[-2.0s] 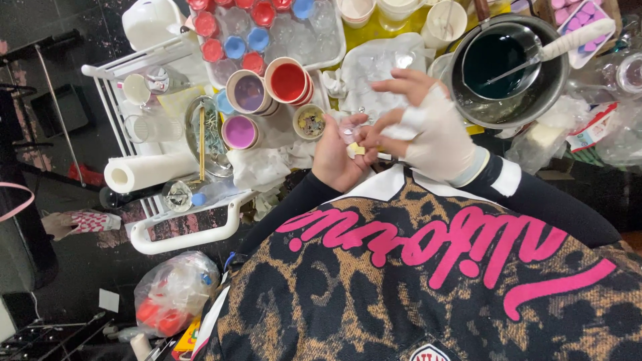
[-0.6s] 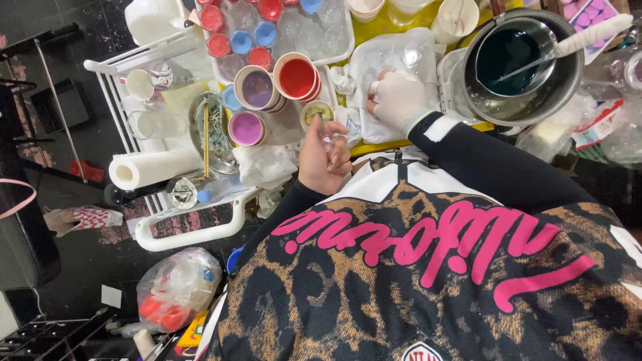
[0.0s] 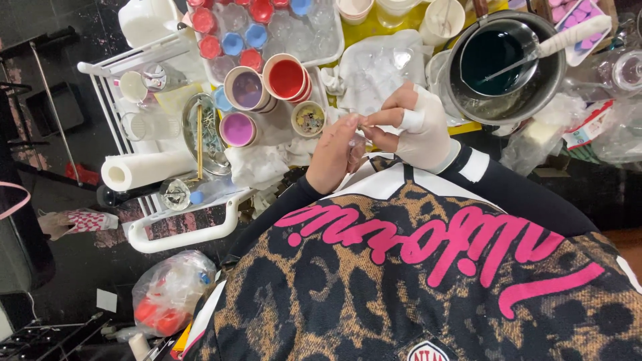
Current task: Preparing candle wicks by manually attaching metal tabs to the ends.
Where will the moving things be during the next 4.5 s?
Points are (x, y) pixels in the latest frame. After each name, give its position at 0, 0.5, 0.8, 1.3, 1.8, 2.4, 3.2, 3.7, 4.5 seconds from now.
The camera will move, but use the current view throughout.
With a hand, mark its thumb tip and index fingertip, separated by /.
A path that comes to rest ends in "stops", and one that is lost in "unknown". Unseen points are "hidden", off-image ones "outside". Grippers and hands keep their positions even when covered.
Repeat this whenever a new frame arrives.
left hand: (350, 118)/(367, 132) (358, 121)/(372, 129) (358, 124)/(372, 129) (359, 126)/(371, 132) (338, 104)/(373, 124) (342, 109)/(376, 139) (341, 108)/(375, 139) (341, 108)/(375, 141) (346, 113)/(389, 133)
right hand: (366, 129)/(368, 122) (374, 131)/(377, 121) (376, 132)/(379, 123) (373, 137)/(375, 125) (379, 142)/(378, 131) (377, 148)/(380, 144) (374, 145)/(376, 141) (375, 144)/(376, 140) (379, 148)/(381, 139)

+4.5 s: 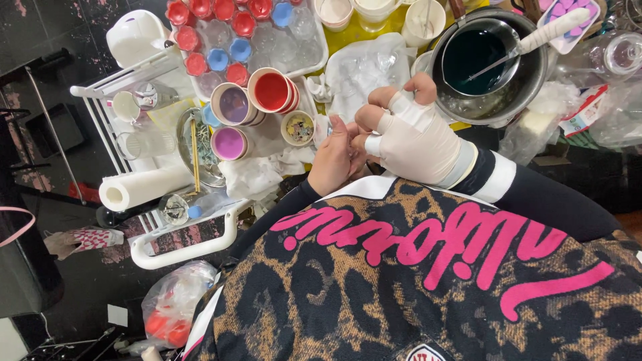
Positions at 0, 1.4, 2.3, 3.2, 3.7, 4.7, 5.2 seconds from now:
small clear plastic cup: hidden (353, 140) (360, 137) (356, 141) (358, 133) (363, 94) (362, 97)
left hand: (333, 115)/(378, 133) (319, 120)/(368, 125) (333, 123)/(355, 106) (335, 123)/(366, 142) (330, 118)/(361, 143) (272, 148)/(306, 133) (279, 144)/(312, 131)
right hand: (368, 148)/(369, 139) (365, 159)/(372, 143) (361, 164)/(365, 119) (369, 155)/(363, 140) (363, 151)/(353, 126) (358, 105)/(356, 85) (358, 106)/(357, 85)

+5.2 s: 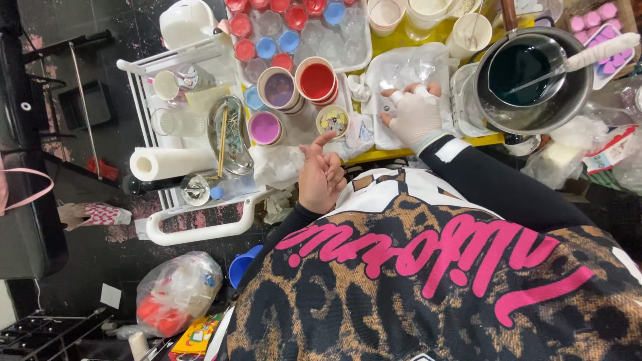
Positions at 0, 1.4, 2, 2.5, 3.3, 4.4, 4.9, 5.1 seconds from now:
small clear plastic cup: (388, 106) (415, 101) stops
small clear plastic cup: hidden hidden hidden (438, 109) (429, 138) (299, 165) (285, 175) (285, 175)
left hand: (301, 143)/(335, 135) (319, 121)/(353, 122) (327, 122)/(356, 127) (342, 128)/(362, 132) (378, 126)/(398, 137) (283, 152)/(306, 159) (270, 163)/(291, 166) (269, 161)/(291, 164)
right hand: (383, 115)/(384, 95) (411, 105)/(411, 101) (435, 111)/(439, 103) (430, 112)/(433, 110) (435, 145)/(425, 137) (343, 127)/(345, 119) (324, 120)/(324, 112) (325, 120)/(326, 111)

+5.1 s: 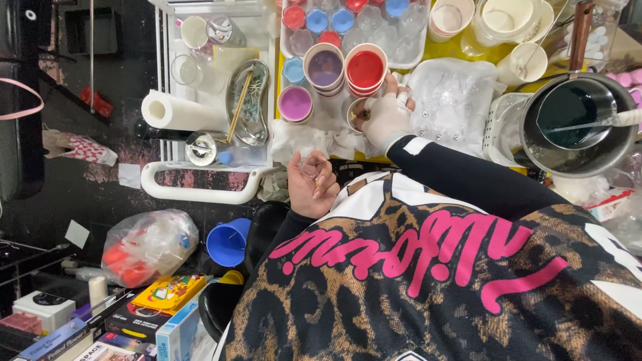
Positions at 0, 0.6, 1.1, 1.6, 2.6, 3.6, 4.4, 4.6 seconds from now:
small clear plastic cup: (310, 169) (314, 159) (323, 161) (372, 164) hidden hidden (412, 169) hidden
yellow adhesive sticker strip: (319, 185) (318, 174) (327, 171) hidden hidden (432, 165) (440, 165) (442, 163)
small round metal wick tab: hidden hidden (365, 118) (404, 148) (427, 164) (435, 164) (441, 163) (444, 160)
left hand: (297, 151)/(320, 161) (298, 139)/(323, 150) (319, 142)/(335, 148) (381, 141)/(385, 155) (415, 160)/(415, 164) (422, 156)/(420, 161) (431, 154)/(432, 163) (435, 147)/(435, 162)
right hand: (358, 123)/(361, 115) (358, 123)/(365, 115) (368, 129)/(376, 120) (421, 146)/(416, 146) (450, 167)/(445, 168) (447, 176)/(455, 168) (452, 171)/(458, 161) (455, 167)/(459, 157)

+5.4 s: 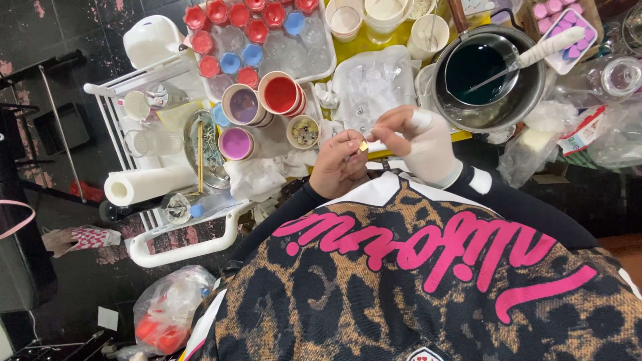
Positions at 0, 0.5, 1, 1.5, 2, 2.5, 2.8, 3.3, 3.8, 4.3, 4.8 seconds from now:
small clear plastic cup: hidden hidden (347, 132) (354, 136) (362, 152) (365, 155) (365, 155) (366, 155) (366, 158) (359, 153) (363, 161)
small round metal wick tab: (370, 136) (371, 145) (369, 148) (367, 151) (365, 154) hidden hidden hidden hidden (359, 154) hidden
left hand: (353, 142)/(358, 145) (352, 138)/(358, 146) (335, 108)/(360, 116) (341, 113)/(367, 122) (343, 116)/(379, 145) (343, 119)/(393, 144) (346, 118)/(395, 141) (350, 122)/(393, 143) (349, 121)/(394, 144) (334, 118)/(374, 147) (348, 122)/(389, 146)
right hand: (378, 137)/(378, 137) (383, 148)/(379, 145) (381, 166)/(382, 157) (375, 166)/(381, 162) (374, 154)/(380, 152) (378, 157)/(374, 155) (377, 157)/(376, 154) (379, 158)/(382, 157) (388, 162)/(381, 154) (383, 151)/(384, 144) (371, 156)/(359, 140)

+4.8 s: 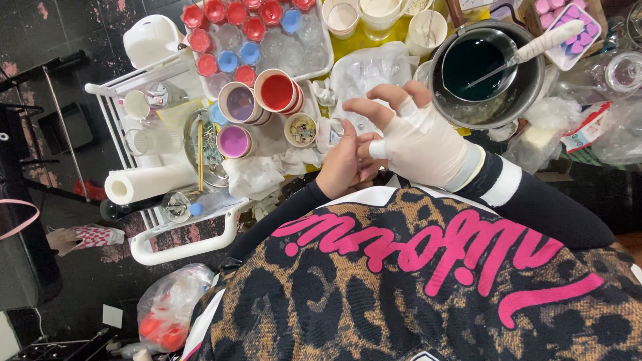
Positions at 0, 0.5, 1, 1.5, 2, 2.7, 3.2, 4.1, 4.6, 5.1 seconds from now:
small clear plastic cup: (361, 156) hidden hidden hidden (359, 143) (353, 145) (335, 151) (341, 149) stops
left hand: (345, 118)/(387, 142) (343, 115)/(378, 146) (343, 114)/(384, 139) (343, 115)/(386, 133) (334, 115)/(370, 131) (339, 117)/(366, 138) (318, 127)/(344, 140) (321, 128)/(348, 140) (323, 125)/(351, 137) (326, 123)/(354, 134)
right hand: (368, 151)/(355, 136) (367, 152)/(360, 141) (369, 155)/(364, 144) (370, 151)/(365, 144) (372, 163)/(375, 154) (442, 38)/(449, 22) outside outside outside outside

